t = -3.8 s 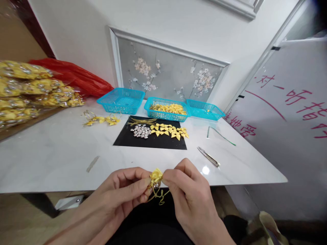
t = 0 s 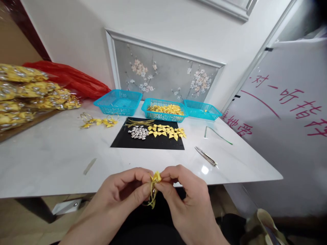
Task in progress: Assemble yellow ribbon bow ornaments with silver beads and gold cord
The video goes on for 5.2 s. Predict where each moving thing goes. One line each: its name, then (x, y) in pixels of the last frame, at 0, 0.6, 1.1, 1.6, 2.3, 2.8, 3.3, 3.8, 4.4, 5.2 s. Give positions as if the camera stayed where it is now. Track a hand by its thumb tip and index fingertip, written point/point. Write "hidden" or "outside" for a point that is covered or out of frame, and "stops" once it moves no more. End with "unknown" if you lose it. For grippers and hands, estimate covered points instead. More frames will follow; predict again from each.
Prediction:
yellow ribbon bow ornament with bead and cord: (155, 180) (153, 176) (149, 172) (146, 173) (144, 168) (149, 174) (140, 164) (152, 181) (155, 180) (153, 175)
left hand: (156, 183)/(154, 191) (149, 178)/(150, 190) (137, 182)/(145, 178) (143, 175)/(144, 184) (139, 171)/(142, 176) (146, 175)/(145, 188) (136, 167)/(136, 176) (145, 182)/(146, 199) (143, 189)/(149, 190) (149, 177)/(150, 188)
right hand: (164, 179)/(160, 186) (155, 188)/(151, 198) (150, 188)/(151, 205) (169, 190)/(160, 190) (157, 221)/(151, 210) (166, 180)/(149, 199) unknown

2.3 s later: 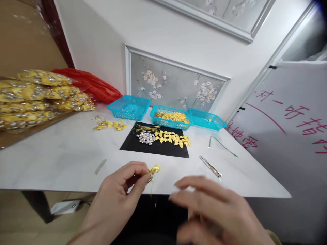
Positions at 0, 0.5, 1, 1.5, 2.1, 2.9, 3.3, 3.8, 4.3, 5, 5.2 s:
yellow ribbon bow ornament with bead and cord: (154, 170) (160, 176) (151, 167) (163, 183) (165, 182) (164, 177) (163, 174) (161, 175) (162, 174) stops
left hand: (150, 172)/(152, 178) (158, 176)/(155, 189) (147, 169)/(146, 177) (157, 183)/(157, 198) (154, 189)/(160, 190) (161, 178)/(161, 188) (160, 176)/(159, 187) (162, 173)/(156, 186) (164, 172)/(159, 183) (165, 169)/(157, 185) (162, 169)/(157, 182)
right hand: (171, 218)/(164, 209) (179, 181)/(165, 196) unknown

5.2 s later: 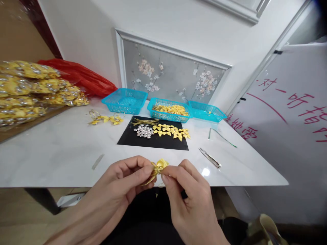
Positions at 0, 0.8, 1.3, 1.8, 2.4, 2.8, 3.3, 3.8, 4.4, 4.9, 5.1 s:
left hand: (159, 163)/(154, 176) (165, 166)/(156, 181) (166, 170)/(155, 184) (162, 170)/(155, 179) (164, 170)/(158, 184) (168, 168)/(159, 186) (164, 169)/(157, 183) (168, 167)/(161, 181) (166, 167)/(156, 181) (166, 169)/(154, 185) (167, 170)/(155, 187)
right hand: (171, 175)/(156, 179) (170, 174)/(160, 183) (170, 171)/(163, 184) (167, 173)/(162, 182) (169, 174)/(164, 186) (171, 171)/(164, 184) (171, 171)/(166, 187) (171, 170)/(167, 186) (171, 169)/(167, 185) (170, 170)/(164, 185) (169, 170)/(162, 180)

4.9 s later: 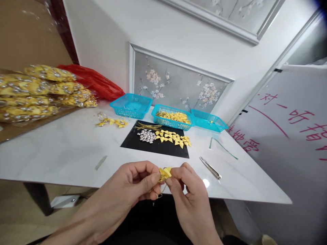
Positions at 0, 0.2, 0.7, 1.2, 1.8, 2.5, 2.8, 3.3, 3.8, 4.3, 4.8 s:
yellow ribbon bow ornament with bead and cord: (165, 174) (165, 174) (170, 178) (167, 177) (166, 176) (163, 170) (156, 167) (149, 159) (159, 174) (159, 175) (163, 177)
left hand: (169, 173)/(157, 188) (170, 174)/(158, 189) (167, 181)/(163, 194) (172, 176)/(159, 191) (167, 174)/(158, 190) (164, 165)/(159, 178) (159, 167)/(156, 177) (143, 159)/(142, 167) (153, 173)/(152, 182) (151, 177)/(148, 165) (156, 176)/(156, 181)
right hand: (172, 175)/(166, 189) (171, 175)/(164, 184) (172, 179)/(167, 193) (173, 179)/(163, 188) (175, 178)/(162, 185) (182, 173)/(171, 164) (168, 169)/(156, 172) unknown

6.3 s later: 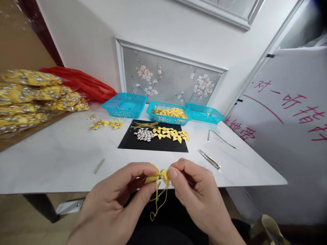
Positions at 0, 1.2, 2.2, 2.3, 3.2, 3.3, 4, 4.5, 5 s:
yellow ribbon bow ornament with bead and cord: (159, 176) (158, 169) (157, 170) (156, 172) (152, 176) (152, 176) (153, 177) (154, 176) (157, 175)
left hand: (153, 180)/(152, 174) (152, 172)/(157, 181) (159, 174)/(157, 189) (159, 177)/(155, 191) (154, 177)/(148, 191) (154, 175)/(149, 190) (154, 173)/(150, 188) (153, 177)/(155, 191) (153, 177)/(150, 190)
right hand: (168, 168)/(170, 186) (166, 179)/(162, 182) (147, 209)/(131, 220) unknown

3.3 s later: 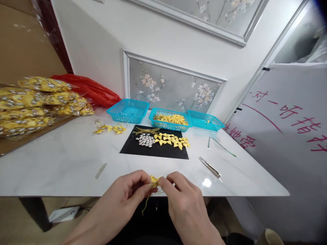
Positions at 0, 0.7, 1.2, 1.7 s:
left hand: (157, 180)/(151, 195) (157, 179)/(152, 194) (155, 182)/(157, 197) (156, 182)/(152, 196)
right hand: (173, 182)/(157, 184) (171, 181)/(157, 187) (165, 185)/(154, 187) (178, 175)/(175, 186)

